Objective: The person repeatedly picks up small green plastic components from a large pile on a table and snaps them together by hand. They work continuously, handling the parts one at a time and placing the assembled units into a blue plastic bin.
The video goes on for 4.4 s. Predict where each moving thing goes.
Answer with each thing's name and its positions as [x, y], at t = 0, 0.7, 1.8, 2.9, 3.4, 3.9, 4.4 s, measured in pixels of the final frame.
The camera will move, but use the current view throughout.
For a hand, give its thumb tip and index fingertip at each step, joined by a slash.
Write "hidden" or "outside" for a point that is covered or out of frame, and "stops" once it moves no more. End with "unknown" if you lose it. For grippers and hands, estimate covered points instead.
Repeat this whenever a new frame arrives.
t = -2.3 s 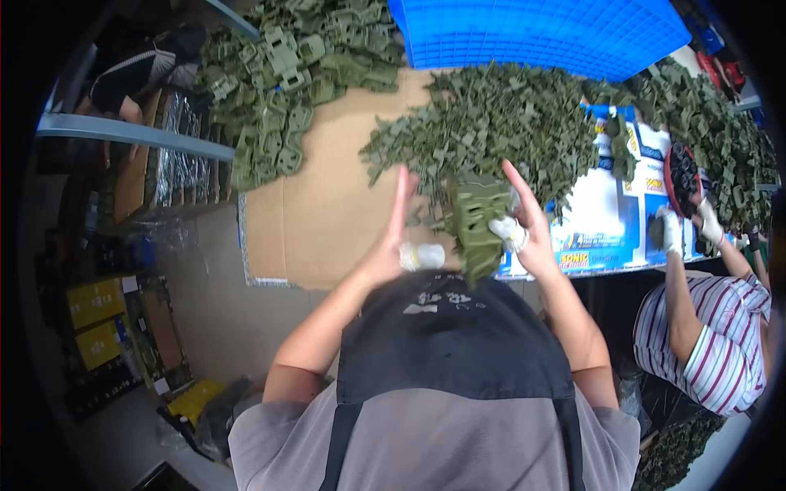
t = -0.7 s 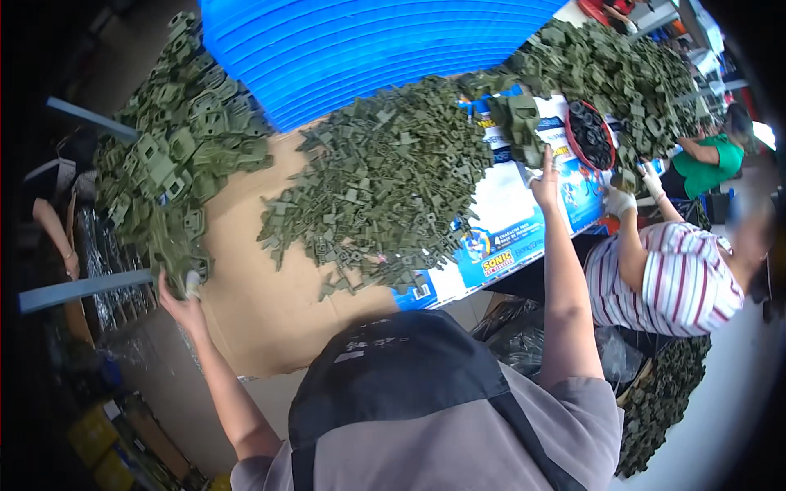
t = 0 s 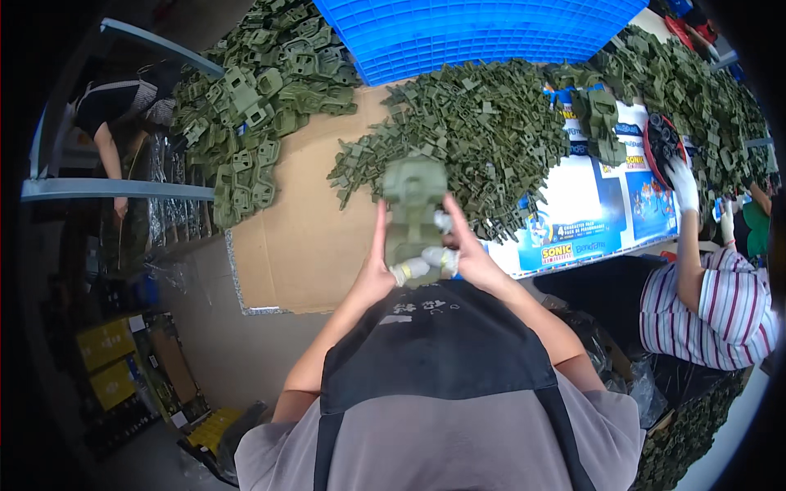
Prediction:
green plastic toy vehicle half shell: [411, 231] [294, 230] [391, 276] [397, 256] [417, 277] [395, 249] [394, 224]
green plastic toy vehicle half shell: [415, 209] [458, 149] [469, 164] [469, 164] [469, 164] [469, 164] [415, 204]
small green plastic clip: hidden hidden hidden [502, 236] [428, 294] hidden hidden
left hand: [423, 269]/[379, 205] [301, 247]/[279, 222] [404, 268]/[414, 240] [393, 231]/[410, 235] [422, 246]/[433, 243] [393, 231]/[404, 229] [402, 217]/[374, 189]
right hand: [426, 258]/[449, 194] [477, 183]/[480, 130] [443, 252]/[432, 241] [512, 246]/[506, 232] [457, 299]/[434, 299] [457, 249]/[444, 217] [448, 233]/[442, 199]

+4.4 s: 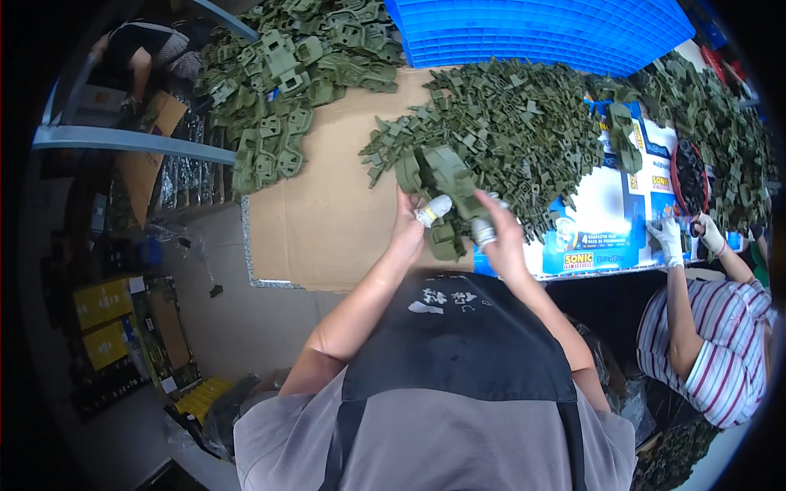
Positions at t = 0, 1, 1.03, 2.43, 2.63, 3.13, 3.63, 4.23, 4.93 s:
green plastic toy vehicle half shell: [430, 209] [443, 266] [443, 268] [448, 264] [459, 268] [467, 242] [487, 239] [629, 190] [626, 174]
green plastic toy vehicle half shell: [457, 190] [445, 264] [445, 266] [449, 261] [459, 265] [471, 238] [486, 236] [629, 189] [626, 174]
green plastic toy vehicle half shell: hidden hidden hidden hidden hidden hidden hidden [277, 130] [429, 234]
green plastic toy vehicle half shell: hidden hidden hidden hidden hidden hidden hidden [281, 127] [438, 235]
left hand: [439, 202]/[413, 169] [461, 272]/[479, 221] [458, 281]/[480, 236] [434, 277]/[443, 236] [437, 278]/[450, 235] [461, 256]/[460, 195] [454, 271]/[440, 185] [319, 153]/[284, 123] [405, 236]/[394, 144]
right hand: [483, 225]/[483, 190] [486, 276]/[481, 238] [485, 282]/[479, 245] [448, 282]/[445, 232] [463, 277]/[448, 223] [485, 251]/[502, 179] [522, 283]/[541, 231] [622, 224]/[640, 220] [484, 263]/[468, 201]

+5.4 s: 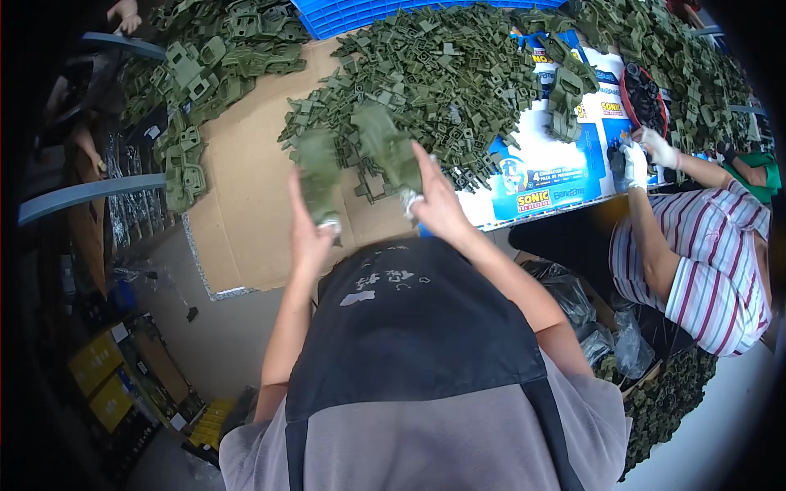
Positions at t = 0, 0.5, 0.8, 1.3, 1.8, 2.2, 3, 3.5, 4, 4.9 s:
green plastic toy vehicle half shell: [319, 179] [351, 207] [363, 217] [362, 236] [363, 238] [355, 204] [389, 231] [375, 229] [324, 207] [329, 193]
green plastic toy vehicle half shell: [387, 147] [358, 155] [334, 162] [334, 162] [334, 162] [334, 162] [334, 162] [334, 162] [334, 162] [326, 174]
small green plastic clip: hidden [474, 173] [421, 177] [403, 194] [404, 205] hidden hidden hidden hidden hidden
small green plastic clip: hidden hidden hidden hidden hidden [507, 150] [407, 262] [395, 257] hidden hidden
left hand: [328, 217]/[291, 169] [327, 187]/[349, 178] [359, 195]/[358, 170] [380, 222]/[384, 192] [382, 225]/[389, 201] [340, 178]/[363, 174] [382, 205]/[386, 190] [368, 204]/[370, 189] [301, 196]/[321, 183] [330, 186]/[301, 157]
right hand: [404, 194]/[416, 144] [478, 195]/[469, 180] [432, 188]/[427, 172] [434, 205]/[407, 193] [426, 224]/[404, 204] [511, 169]/[503, 152] [434, 262]/[410, 261] [425, 267]/[398, 261] [435, 187]/[419, 158] [364, 223]/[360, 164]

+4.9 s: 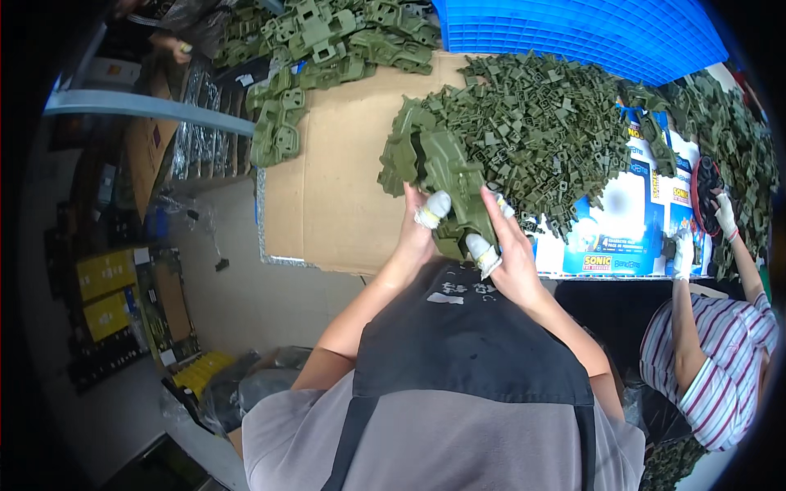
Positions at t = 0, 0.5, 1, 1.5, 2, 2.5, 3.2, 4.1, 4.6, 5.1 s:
green plastic toy vehicle half shell: [440, 203] [460, 206] [464, 266] [461, 268] [480, 259] [464, 254] [495, 228] [529, 257] [665, 184] [657, 186]
green plastic toy vehicle half shell: [457, 187] [458, 196] [467, 265] [463, 266] [480, 257] [464, 252] [499, 227] [529, 255] [665, 184] [657, 186]
green plastic toy vehicle half shell: [278, 130] [278, 130] [278, 130] [278, 130] [278, 130] [278, 130] [278, 130] [278, 130] [279, 135] [282, 146]
left hand: [448, 197]/[419, 159] [453, 210]/[425, 167] [474, 270]/[508, 235] [465, 274]/[494, 238] [461, 267]/[488, 208] [447, 273]/[449, 227] [478, 246]/[470, 185] [501, 265]/[512, 210] [269, 149]/[246, 149] [272, 169]/[260, 152]
right hand: [472, 241]/[488, 188] [495, 250]/[496, 206] [513, 279]/[502, 242] [508, 285]/[504, 250] [514, 273]/[511, 244] [455, 266]/[451, 222] [505, 239]/[531, 170] [555, 293]/[572, 255] [651, 213]/[670, 211] [535, 187]/[533, 155]

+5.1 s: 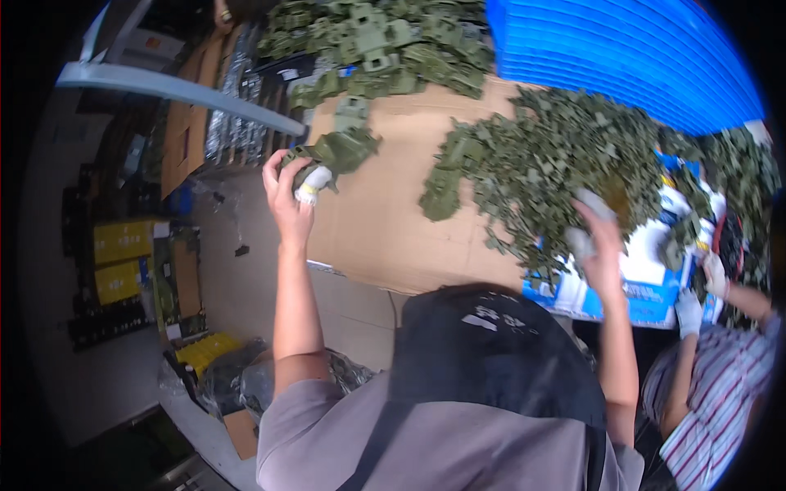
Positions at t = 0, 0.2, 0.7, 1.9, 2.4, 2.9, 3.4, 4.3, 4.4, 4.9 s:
green plastic toy vehicle half shell: [332, 157] [468, 247] [486, 231] [509, 288] [508, 299] [496, 256] [503, 276] [490, 293] [478, 286] [467, 230]
green plastic toy vehicle half shell: [339, 152] [479, 246] [540, 230] [494, 221] [494, 221] [494, 221] [494, 221] [494, 221] [494, 221] [524, 211]
small green plastic clip: hidden hidden hidden [545, 268] [534, 280] hidden hidden hidden hidden hidden
small green plastic clip: hidden hidden hidden hidden hidden [581, 274] [581, 290] [495, 320] [488, 315] hidden
left hand: [317, 177]/[308, 160] [445, 222]/[443, 194] [471, 269]/[459, 207] [524, 281]/[532, 255] [509, 314]/[527, 274] [497, 221]/[505, 222] [500, 244]/[514, 250] [499, 266]/[504, 263] [476, 256]/[489, 262] [463, 226]/[452, 198]
right hand: [573, 233]/[576, 202] [498, 275]/[492, 209] [535, 279]/[554, 231] [558, 293]/[550, 268] [540, 297]/[537, 281] [575, 303]/[581, 275] [582, 309]/[585, 293] [519, 329]/[496, 322] [507, 324]/[489, 306] [527, 258]/[537, 218]

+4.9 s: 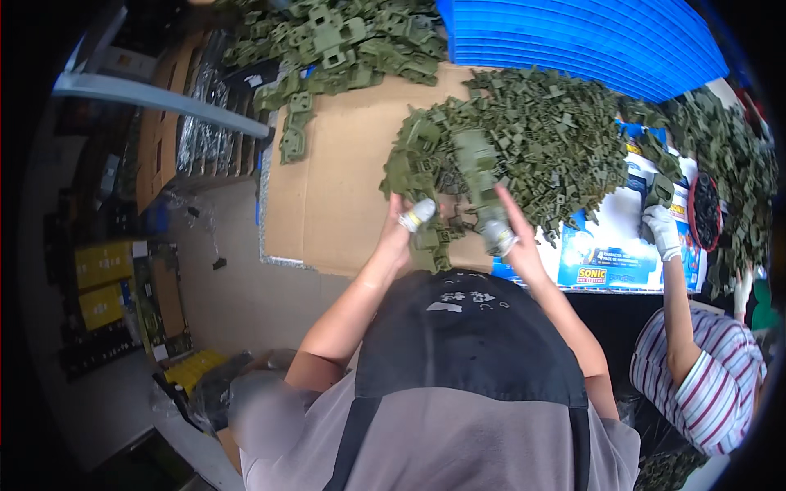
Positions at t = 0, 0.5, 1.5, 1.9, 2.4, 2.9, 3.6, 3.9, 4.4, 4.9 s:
green plastic toy vehicle half shell: [425, 206] [457, 211] [468, 273] [483, 257] [474, 261] [496, 235] [515, 271] [539, 237] [665, 192] [665, 192]
green plastic toy vehicle half shell: [480, 182] [460, 196] [467, 272] [481, 254] [473, 259] [501, 234] [514, 269] [539, 237] [665, 192] [665, 192]
green plastic toy vehicle shell pair: [405, 153] [405, 153] [405, 153] [405, 153] [405, 153] [405, 153] [405, 153] [405, 153] [386, 149] [473, 211]
left hand: [422, 204]/[410, 179] [457, 201]/[446, 179] [469, 282]/[502, 249] [450, 271]/[463, 204] [452, 280]/[463, 234] [497, 253]/[467, 173] [462, 292]/[476, 216] [470, 255]/[453, 177] [376, 198]/[350, 155] [473, 262]/[441, 189]
right hand: [489, 228]/[495, 188] [484, 258]/[491, 206] [504, 286]/[499, 259] [522, 285]/[523, 254] [479, 281]/[470, 228] [508, 243]/[525, 185] [530, 303]/[540, 258] [564, 269]/[580, 243] [619, 201]/[650, 191] [479, 264]/[497, 211]

